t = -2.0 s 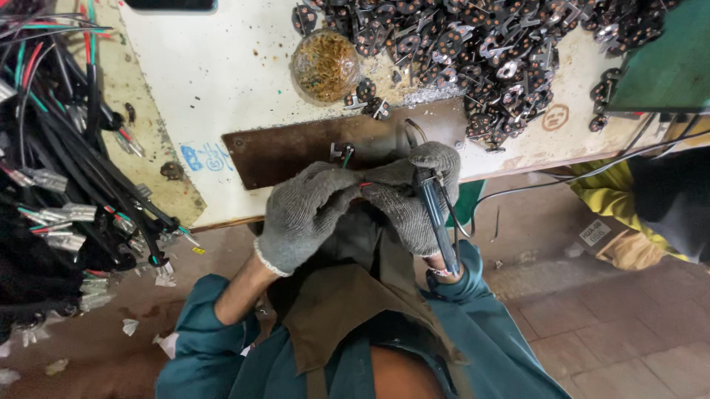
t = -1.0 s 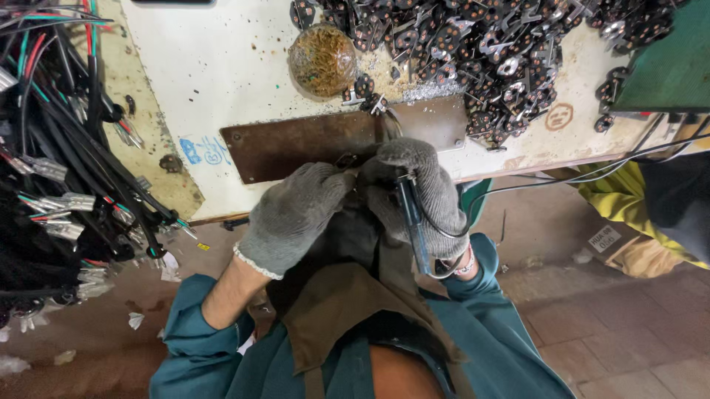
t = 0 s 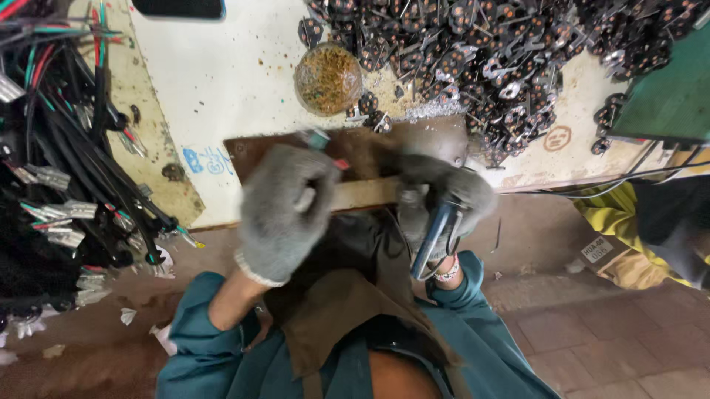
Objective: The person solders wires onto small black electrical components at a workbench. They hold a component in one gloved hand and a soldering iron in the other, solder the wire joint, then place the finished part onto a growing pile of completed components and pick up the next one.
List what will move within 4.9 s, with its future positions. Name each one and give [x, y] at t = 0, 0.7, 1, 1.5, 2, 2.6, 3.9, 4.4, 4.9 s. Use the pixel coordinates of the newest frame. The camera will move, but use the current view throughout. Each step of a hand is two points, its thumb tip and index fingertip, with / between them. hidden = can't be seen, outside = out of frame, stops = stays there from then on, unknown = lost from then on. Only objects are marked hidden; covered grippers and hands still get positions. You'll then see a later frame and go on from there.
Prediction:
blue-handled soldering iron: [443, 216] [395, 210] [400, 211] [404, 201] [415, 235] [397, 233] [398, 229] [452, 238] [443, 208]
black cable with coloured wires: [336, 164] [362, 204] [359, 189] [367, 169] [361, 165] [257, 229] [258, 227] [234, 237] [231, 234]
small round black component: [315, 139] [353, 176] [356, 173] [361, 169] [365, 164] [366, 172] [365, 162] [330, 159] [333, 158]
left hand: [331, 174]/[324, 171] [353, 204]/[348, 196] [351, 194]/[356, 181] [355, 174]/[354, 159] [355, 172]/[353, 157] [356, 184]/[358, 159] [357, 186]/[355, 163] [331, 170]/[326, 161] [327, 163]/[321, 159]
right hand: [391, 178]/[412, 167] [376, 197]/[377, 185] [375, 191]/[386, 177] [371, 179]/[378, 164] [382, 218]/[395, 195] [380, 220]/[379, 202] [377, 215]/[383, 207] [401, 192]/[423, 177] [394, 164]/[414, 149]

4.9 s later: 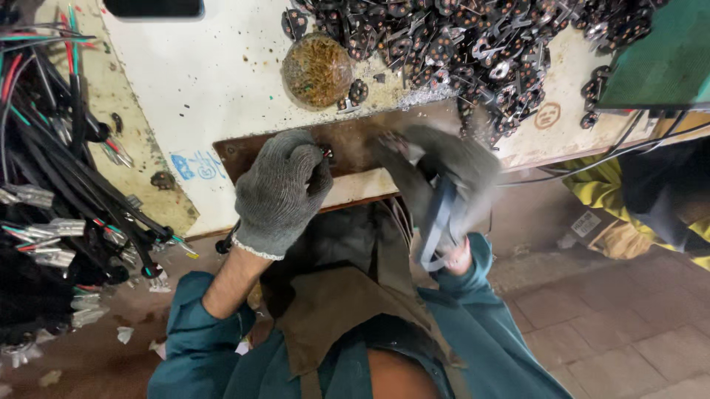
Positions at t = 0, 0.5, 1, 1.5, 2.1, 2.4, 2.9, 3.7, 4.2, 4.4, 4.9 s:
blue-handled soldering iron: [444, 194] [425, 176] [406, 209] [409, 206] [415, 218] [409, 238] [422, 215] [404, 209] [377, 192] [431, 195] [429, 190]
black cable with coloured wires: [230, 239] [231, 238] [356, 128] [363, 159] [341, 155] [330, 159] [316, 148] [312, 155] [324, 174] [325, 187] hidden
small round black component: [327, 153] [329, 153] [362, 126] [372, 155] [345, 146] [331, 150] [319, 140] [320, 143] hidden hidden hidden
small round black component: [390, 141] [382, 134] [364, 179] [366, 183] [358, 179] [357, 183] [343, 163] [367, 147] stops
left hand: [321, 159]/[315, 156] [322, 160]/[316, 157] [363, 196]/[347, 135] [347, 195]/[359, 163] [348, 192]/[341, 173] [345, 193]/[333, 185] [338, 173]/[326, 169] [312, 175]/[297, 151] [312, 192]/[299, 173] [282, 217]/[284, 189] [144, 219]/[96, 202]
right hand: [391, 154]/[410, 137] [389, 148]/[422, 146] [369, 195]/[378, 182] [361, 196]/[375, 183] [365, 196]/[372, 187] [367, 194]/[378, 192] [378, 176]/[388, 160] [373, 185]/[379, 165] [356, 170]/[369, 167] [400, 160]/[419, 154] [404, 164]/[425, 158]

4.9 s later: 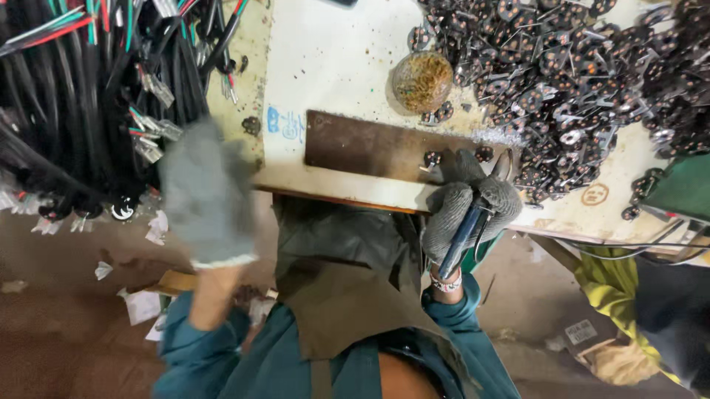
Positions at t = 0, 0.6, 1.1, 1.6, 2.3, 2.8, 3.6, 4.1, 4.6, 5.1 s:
blue-handled soldering iron: [475, 216] [425, 252] [487, 248] [449, 239] [462, 224] [460, 226] [454, 228] [471, 228] [450, 209] [449, 204]
black cable with coloured wires: hidden hidden [391, 192] [404, 181] [404, 202] [400, 196] [404, 203] [415, 199] [407, 102] [403, 159]
left hand: [235, 146]/[211, 116] [382, 206]/[396, 191] [383, 200]/[380, 196] [386, 194]/[387, 183] [389, 208]/[388, 199] [387, 203]/[387, 195] [392, 202]/[399, 195] [402, 211]/[404, 202] [410, 114]/[403, 104] [399, 161]/[396, 156]
right hand: [460, 186]/[482, 186] [404, 224]/[424, 193] [464, 201]/[479, 194] [403, 204]/[422, 198] [408, 205]/[444, 188] [408, 210]/[434, 190] [402, 207]/[448, 193] [423, 201]/[447, 197] [427, 178]/[452, 173] [417, 172]/[449, 170]

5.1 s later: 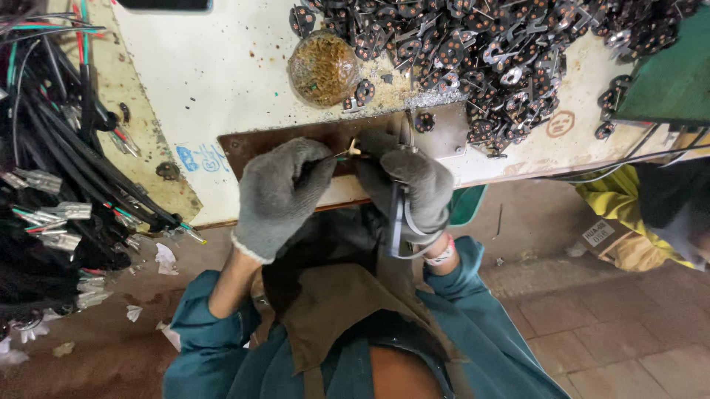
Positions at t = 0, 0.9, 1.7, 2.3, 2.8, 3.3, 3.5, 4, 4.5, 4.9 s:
blue-handled soldering iron: [399, 191] [402, 222] [414, 218] [401, 222] [407, 219] [483, 220] [434, 222] [387, 187] [393, 235] [414, 203]
black cable with coloured wires: [337, 157] [252, 220] [253, 219] [252, 216] [253, 214] [244, 215] [237, 220] [241, 217] [254, 234] [343, 177]
left hand: [334, 161]/[329, 156] [356, 165]/[347, 157] [359, 166]/[352, 151] [362, 168]/[351, 153] [358, 170]/[352, 149] [348, 167]/[344, 159] [341, 171]/[336, 169] [348, 174]/[344, 154] [351, 159]/[338, 167] [333, 192]/[333, 165]
right hand: [358, 165]/[386, 158] [380, 205]/[384, 191] [387, 188]/[392, 184] [379, 201]/[382, 189] [380, 207]/[381, 189] [429, 187]/[454, 176] [380, 201]/[395, 190] [361, 157]/[380, 156] [358, 202]/[365, 195] [365, 186]/[370, 177]

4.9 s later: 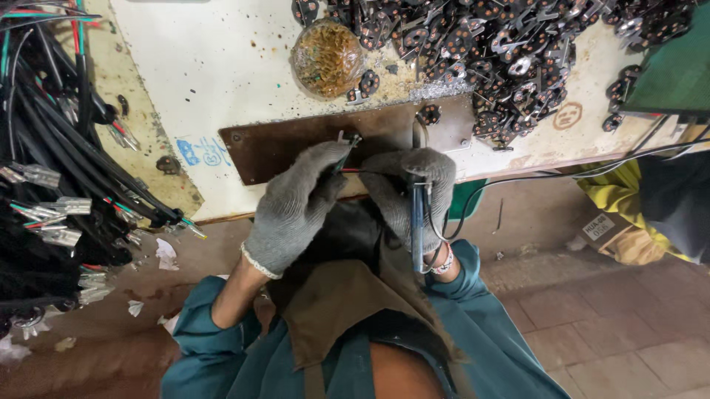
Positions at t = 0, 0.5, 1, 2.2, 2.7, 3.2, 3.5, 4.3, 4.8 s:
blue-handled soldering iron: [418, 197] [422, 199] [426, 197] [449, 187] [431, 191] [404, 192] [402, 196] [421, 224] [405, 223]
black cable with coloured wires: [347, 171] [359, 180] [361, 172] [302, 81] [345, 155] [364, 176] [361, 158] [255, 219] [257, 213]
small round black component: [351, 139] [353, 150] [354, 152] [249, 43] [320, 123] [353, 146] [367, 156] [366, 154] [364, 147]
left hand: [337, 186]/[337, 159] [348, 185]/[345, 173] [353, 180]/[352, 175] [300, 93]/[293, 92] [338, 155]/[327, 146] [351, 178]/[350, 169] [354, 163]/[350, 154] [354, 160]/[351, 150] [354, 168]/[354, 153]
right hand: [369, 180]/[374, 171] [367, 187]/[377, 180] [368, 181]/[382, 170] [407, 156]/[430, 148] [390, 161]/[390, 157] [369, 174]/[390, 160] [364, 179]/[387, 166] [383, 205]/[388, 187] [383, 214]/[384, 198]

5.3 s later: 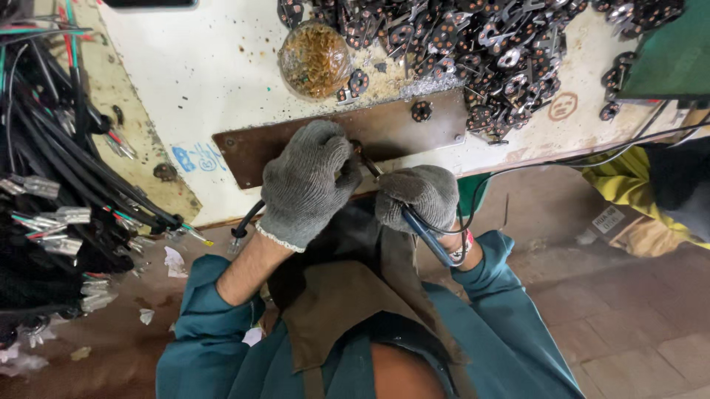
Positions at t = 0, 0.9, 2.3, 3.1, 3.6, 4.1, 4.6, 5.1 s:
blue-handled soldering iron: [408, 215] [401, 216] [419, 176] [474, 223] [400, 190] [448, 182] [441, 175] [401, 226]
black cable with coloured wires: [251, 215] [251, 212] [227, 225] [227, 225] [255, 212] hidden hidden hidden
small round black component: [355, 146] [358, 153] [328, 147] [330, 149] hidden hidden hidden hidden
left hand: [352, 162]/[344, 153] [354, 172]/[345, 153] [324, 160]/[315, 155] [330, 162]/[322, 156] [361, 174]/[353, 158] [303, 159]/[294, 119] [136, 186]/[91, 167] [339, 228]/[340, 202]
right hand: [383, 206]/[384, 184] [372, 207]/[373, 190] [370, 139]/[403, 134] [430, 168]/[435, 154] [389, 160]/[392, 151] [425, 144]/[454, 141] [408, 146]/[435, 142] [376, 176]/[383, 166]

